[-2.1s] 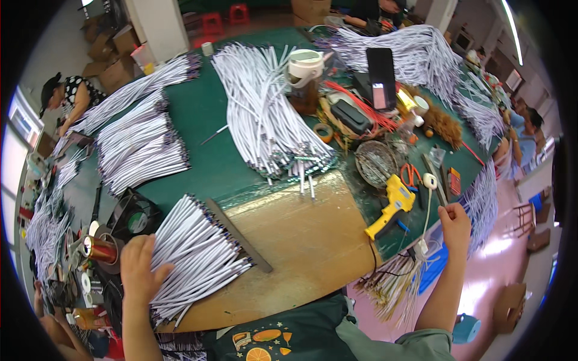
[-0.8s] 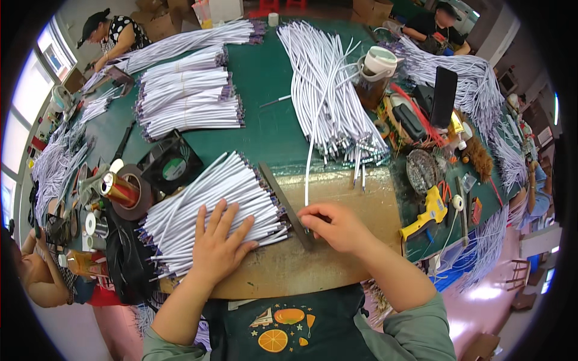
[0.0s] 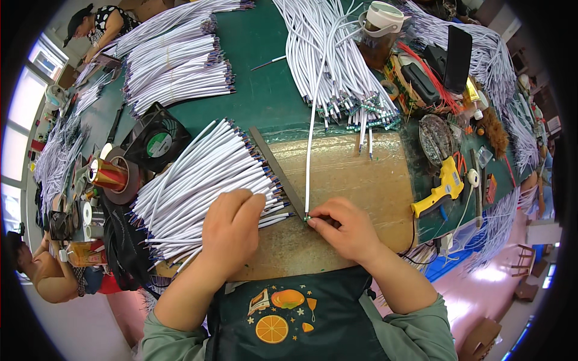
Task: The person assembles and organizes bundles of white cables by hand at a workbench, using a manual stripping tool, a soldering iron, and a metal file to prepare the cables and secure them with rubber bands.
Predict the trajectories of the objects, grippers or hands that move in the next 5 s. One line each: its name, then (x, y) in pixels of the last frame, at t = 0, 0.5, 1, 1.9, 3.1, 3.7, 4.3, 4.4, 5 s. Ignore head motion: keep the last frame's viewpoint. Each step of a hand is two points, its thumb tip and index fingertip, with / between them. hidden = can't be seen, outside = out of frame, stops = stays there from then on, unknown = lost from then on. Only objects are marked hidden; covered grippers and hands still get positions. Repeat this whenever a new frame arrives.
yellow soldering gun: (449, 180) (449, 180) (449, 180) (449, 180) (460, 186) (384, 261) (375, 274) stops
long white cable with small green circuit board: (313, 110) (315, 111) (314, 113) (313, 115) (311, 121) (309, 126) stops
left hand: (260, 211)/(263, 200) (294, 231)/(292, 221) (297, 230)/(296, 223) (298, 228)/(296, 220) (299, 230)/(299, 225) stops

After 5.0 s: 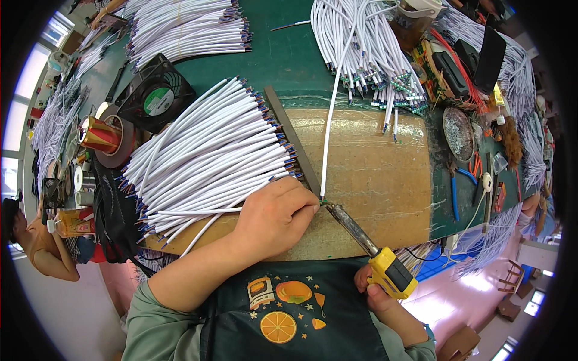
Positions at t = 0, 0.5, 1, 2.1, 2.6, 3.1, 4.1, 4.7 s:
yellow soldering gun: (387, 267) (395, 267) (398, 198) (400, 260) (381, 270) (382, 269) (406, 249) (423, 193)
long white cable with small green circuit board: (333, 95) (335, 92) (355, 118) (376, 130) (375, 130) (376, 129) (380, 130) (369, 107)
short white cable with stripped ends: (237, 209) (237, 210) (250, 236) (226, 233) (226, 231) (218, 231) (218, 230) (207, 244)
left hand: (312, 208)/(313, 204) (312, 207)/(312, 204) (326, 261)/(327, 254) (310, 207)/(307, 202) (312, 207)/(306, 202) (312, 206)/(306, 202) (313, 206)/(306, 202) (301, 273)/(311, 237)
right hand: (366, 288)/(365, 276) (374, 290)/(371, 263) (360, 227)/(368, 179) (367, 280)/(362, 259) (356, 293)/(360, 287) (360, 286)/(361, 286) (388, 276)/(381, 243) (385, 227)/(372, 177)

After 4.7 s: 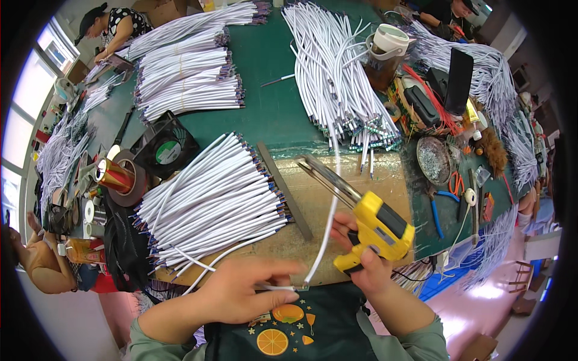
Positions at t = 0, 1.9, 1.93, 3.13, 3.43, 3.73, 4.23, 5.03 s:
yellow soldering gun: (377, 221) (364, 202) (369, 200) (360, 211) (352, 227) (338, 235) (344, 238) (375, 265)
long white cable with small green circuit board: (337, 158) (279, 134) stops
short white cable with stripped ends: (215, 271) (343, 211) (343, 210) (375, 200) (368, 213) stops
short white cable with stripped ends: (226, 253) (212, 265) (212, 265) (267, 251) (269, 253) (304, 260) (305, 260) (224, 255)
left hand: (292, 294)/(298, 264) (260, 245)/(260, 242) (259, 245)/(259, 242) (283, 250)/(280, 243) (287, 254)/(285, 246) (305, 266)/(303, 260) (306, 264)/(302, 261) (292, 245)/(288, 240)
right hand: (360, 251)/(349, 212) (362, 231)/(347, 208) (363, 227)/(349, 206) (349, 239)/(339, 211) (339, 257)/(334, 226) (318, 263)/(323, 243) (314, 266)/(318, 253) (353, 291)/(352, 260)

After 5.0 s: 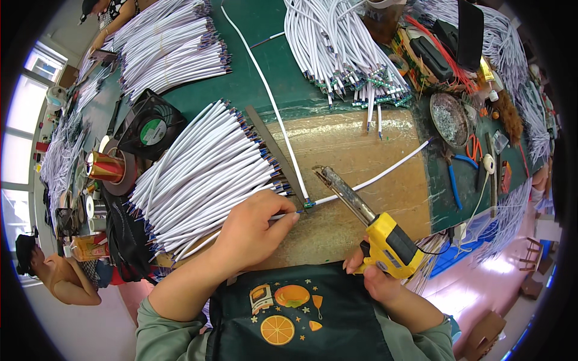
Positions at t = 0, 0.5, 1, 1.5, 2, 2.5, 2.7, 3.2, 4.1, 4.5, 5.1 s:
yellow soldering gun: (388, 240) (388, 252) (387, 249) (385, 252) (384, 253) (384, 254) (383, 253) (383, 262) (383, 260) (391, 259) (397, 255)
short white cable with stripped ends: (217, 236) (279, 213) (282, 212) (282, 212) (225, 229) (224, 227) (224, 227) hidden hidden hidden hidden
left hand: (294, 219)/(289, 213) (300, 215)/(295, 209) (303, 214)/(300, 204) (300, 215)/(301, 205) (302, 215)/(302, 205) (299, 219)/(302, 209) stops
right hand: (364, 271)/(362, 233) (371, 283)/(362, 256) (373, 280)/(362, 259) (367, 279)/(363, 271) (366, 280)/(362, 269) (365, 281)/(361, 268) (364, 279)/(362, 268) (364, 283)/(366, 275) (364, 281)/(364, 280) (378, 286)/(370, 256) unknown

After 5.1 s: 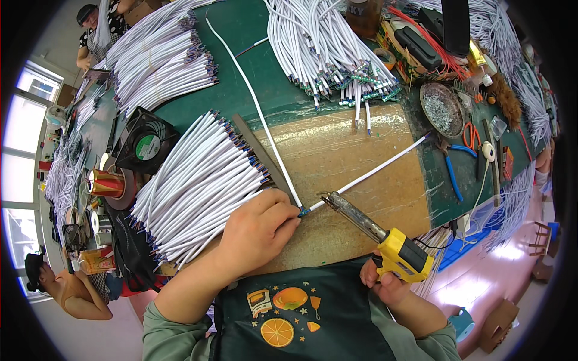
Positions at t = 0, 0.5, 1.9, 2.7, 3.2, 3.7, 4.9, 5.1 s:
yellow soldering gun: (395, 253) (401, 249) (384, 259) (383, 259) (381, 256) (383, 258) (421, 232) (360, 186)
long white cable with small green circuit board: (256, 103) (256, 103) (256, 103) (256, 103) (256, 103) (256, 103) (265, 129) (262, 119)
short white cable with stripped ends: (370, 172) (370, 172) (370, 172) (370, 172) (370, 172) (370, 172) (391, 187) (394, 176)

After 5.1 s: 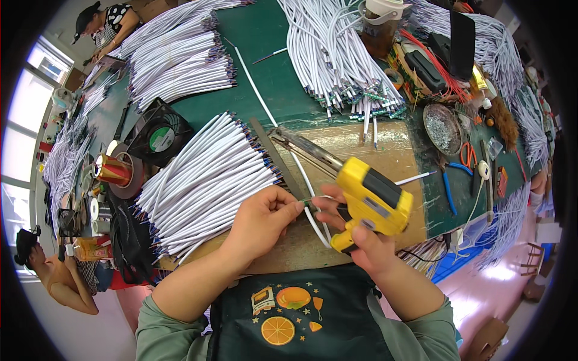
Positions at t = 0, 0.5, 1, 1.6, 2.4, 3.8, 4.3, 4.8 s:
yellow soldering gun: (367, 191) (351, 190) (380, 238) (382, 265) (384, 262) (441, 189) (433, 181) (435, 176)
long white cable with small green circuit board: (275, 125) (279, 133) (284, 140) (283, 139) (283, 139) (148, 221) hidden hidden
short white cable with stripped ends: (397, 183) (398, 190) (374, 202) (375, 200) (373, 199) (84, 133) hidden hidden
left hand: (299, 206)/(295, 207) (295, 213)/(292, 215) (298, 212)/(294, 213) (297, 213)/(293, 214) (297, 213)/(293, 215) (36, 247)/(43, 234) unknown
right hand: (355, 230)/(338, 185) (343, 225)/(331, 185) (366, 275)/(352, 250) (362, 285)/(362, 283) (369, 288)/(364, 270) (434, 205)/(418, 182) (426, 194)/(409, 174) (424, 190)/(408, 170)

